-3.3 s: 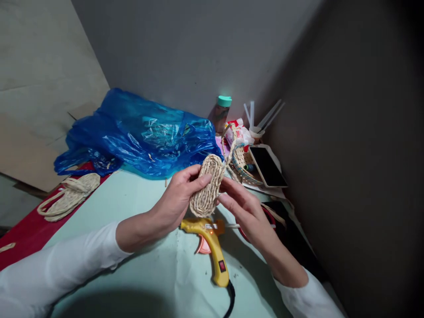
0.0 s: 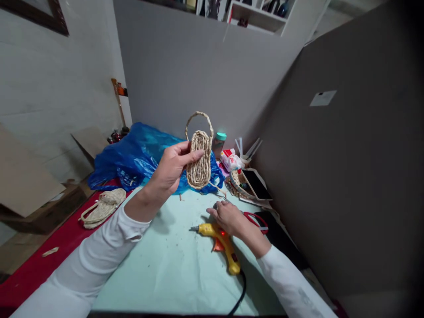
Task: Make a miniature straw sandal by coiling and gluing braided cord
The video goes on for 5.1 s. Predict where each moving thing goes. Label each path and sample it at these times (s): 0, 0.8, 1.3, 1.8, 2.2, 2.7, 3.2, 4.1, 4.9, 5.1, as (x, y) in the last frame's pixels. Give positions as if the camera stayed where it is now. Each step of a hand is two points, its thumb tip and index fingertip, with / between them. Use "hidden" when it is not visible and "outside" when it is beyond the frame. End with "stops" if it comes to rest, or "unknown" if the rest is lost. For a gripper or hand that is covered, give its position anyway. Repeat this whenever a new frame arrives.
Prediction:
coiled straw sole with braided cord tail: (199, 160) (207, 165) (212, 171) (211, 173) (221, 181) (236, 197) (226, 191) (223, 195) (228, 191) (230, 190)
left hand: (208, 153)/(206, 147) (219, 159)/(217, 155) (223, 166)/(220, 163) (219, 167)/(219, 164) (230, 173)/(228, 167) (245, 193)/(244, 190) (234, 186)/(234, 190) (232, 190)/(228, 193) (235, 183)/(236, 182) (234, 179)/(237, 179)
right hand: (198, 215)/(199, 208) outside (185, 207)/(188, 198) outside (227, 213)/(234, 234) (256, 183)/(249, 181) (236, 175)/(235, 181) (236, 180)/(236, 187) (244, 185)/(238, 170) (241, 180)/(241, 179)

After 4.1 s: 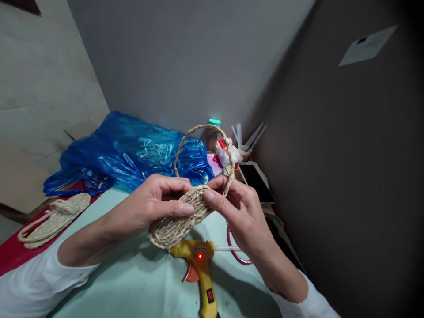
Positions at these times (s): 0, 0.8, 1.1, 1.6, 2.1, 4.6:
coiled straw sole with braided cord tail: (182, 217) (180, 218) (190, 213) (180, 208) (183, 226) (169, 177)
yellow hot glue gun: (200, 260) (200, 260) (200, 260) (200, 260) (200, 260) (296, 184)
left hand: (197, 209)/(194, 212) (196, 202)/(204, 197) (199, 193)/(207, 190) (191, 187)/(195, 183) (199, 203)/(211, 209) (170, 162)/(182, 162)
right hand: (204, 192)/(207, 203) (209, 208)/(197, 181) (207, 197)/(208, 193) (217, 193)/(219, 165) (303, 142)/(269, 158) (262, 207)/(246, 190)

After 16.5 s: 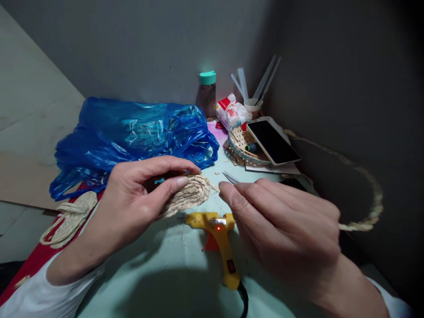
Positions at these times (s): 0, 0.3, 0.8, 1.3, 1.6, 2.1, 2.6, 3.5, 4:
coiled straw sole with braided cord tail: (181, 196) (183, 195) (187, 192) (187, 191) (187, 192) (186, 196) (188, 197) (192, 199) (198, 201)
left hand: (189, 176)/(199, 176) (190, 176)/(201, 176) (190, 175)/(201, 173) (192, 172)/(199, 171) (193, 169)/(197, 166) (193, 166)/(196, 163) (194, 169)/(195, 162) (197, 170)/(200, 164) (200, 171)/(197, 163)
right hand: (239, 194)/(226, 197) (237, 195)/(227, 194) (226, 197)/(220, 191) (224, 194)/(217, 181) (225, 194)/(216, 173) (229, 198)/(211, 168) (230, 200)/(213, 165) (226, 200)/(213, 165) (213, 195)/(214, 161)

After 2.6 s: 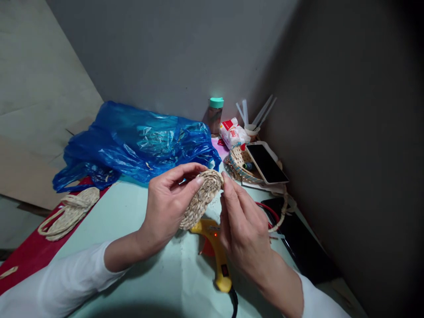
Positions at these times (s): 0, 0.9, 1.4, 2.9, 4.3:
coiled straw sole with braided cord tail: (199, 200) (201, 202) (206, 204) (222, 222) (175, 263)
left hand: (207, 177)/(207, 172) (209, 178)/(210, 174) (210, 179)/(208, 173) (223, 196)/(226, 187) (166, 156)/(171, 141)
right hand: (232, 206)/(222, 176) (228, 206)/(221, 176) (218, 201)/(222, 173) (226, 209)/(226, 169) (237, 156)/(216, 117)

